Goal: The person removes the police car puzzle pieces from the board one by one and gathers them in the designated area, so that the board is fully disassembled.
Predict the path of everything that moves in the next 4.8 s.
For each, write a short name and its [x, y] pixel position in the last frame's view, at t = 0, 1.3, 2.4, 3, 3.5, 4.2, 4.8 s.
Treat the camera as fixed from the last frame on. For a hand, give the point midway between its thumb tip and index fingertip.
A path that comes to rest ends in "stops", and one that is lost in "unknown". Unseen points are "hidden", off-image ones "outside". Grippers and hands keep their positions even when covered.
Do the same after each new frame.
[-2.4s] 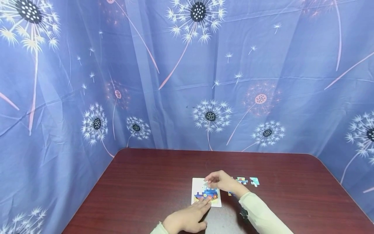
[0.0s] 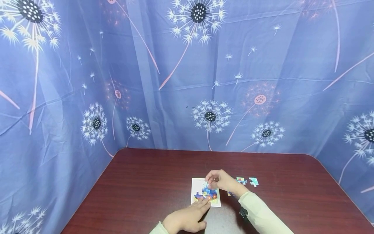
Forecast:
blue and white puzzle piece: [206, 190] [238, 185] [244, 192] stops
right hand: [209, 184] [242, 181] [246, 187] [246, 188] [245, 185] [223, 181] [214, 188]

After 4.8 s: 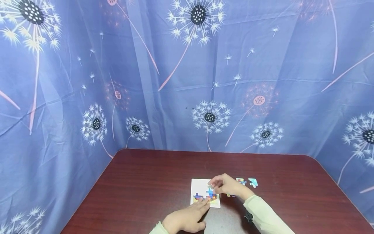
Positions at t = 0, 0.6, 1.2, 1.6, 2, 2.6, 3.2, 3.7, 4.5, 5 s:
light blue edge puzzle piece: [212, 192] [211, 192] [212, 191] [212, 191] [215, 189] [233, 187] [250, 187] [257, 193] stops
right hand: [213, 189] [213, 192] [213, 191] [214, 189] [217, 185] [236, 183] [252, 185] [259, 190] stops

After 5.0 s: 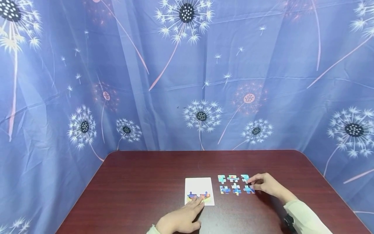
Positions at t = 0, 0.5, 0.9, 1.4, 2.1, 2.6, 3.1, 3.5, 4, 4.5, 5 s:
blue and yellow corner puzzle piece: [192, 196] [192, 196] [192, 196] [192, 196] [192, 196] [192, 197] [192, 197] [192, 197] [192, 194] [202, 186] [217, 189]
right hand: [251, 185] [244, 180] [228, 177] [207, 180] [196, 191] [194, 193] [193, 193] [193, 193] [194, 190] [204, 182] [219, 184]

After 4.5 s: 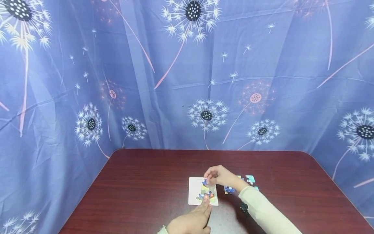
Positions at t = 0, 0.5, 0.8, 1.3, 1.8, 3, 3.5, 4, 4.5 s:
blue and yellow corner puzzle piece: [206, 186] [221, 189] [228, 193] [230, 202] stops
right hand: [208, 181] [223, 184] [230, 188] [233, 196] [234, 198] [220, 186] [204, 189] [203, 194] [203, 194]

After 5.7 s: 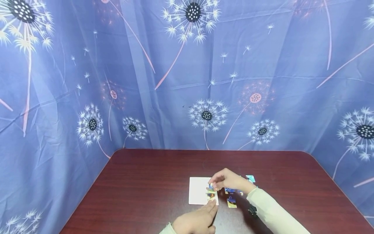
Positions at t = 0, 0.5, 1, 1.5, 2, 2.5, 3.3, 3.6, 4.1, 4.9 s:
blue, red and yellow edge puzzle piece: [212, 190] [231, 190] [243, 200] [245, 203] stops
left hand: [218, 219] [219, 218] [218, 219] [218, 219] [219, 219] [219, 219] [210, 204] [201, 194] [198, 191] unknown
right hand: [214, 186] [233, 185] [246, 196] [246, 200] [246, 199] [245, 200] [235, 191] [226, 190] [214, 194] [213, 197]

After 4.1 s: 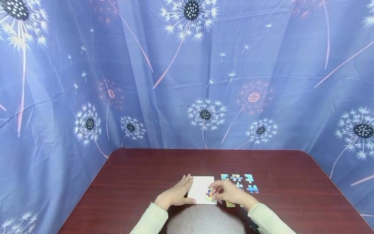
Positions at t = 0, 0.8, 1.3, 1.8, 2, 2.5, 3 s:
red and yellow corner puzzle piece: [209, 195] [210, 194] [210, 195] [212, 194] [216, 192] [238, 191] [255, 196]
right hand: [212, 193] [212, 196] [212, 195] [215, 191] [220, 188] [240, 186] [257, 191]

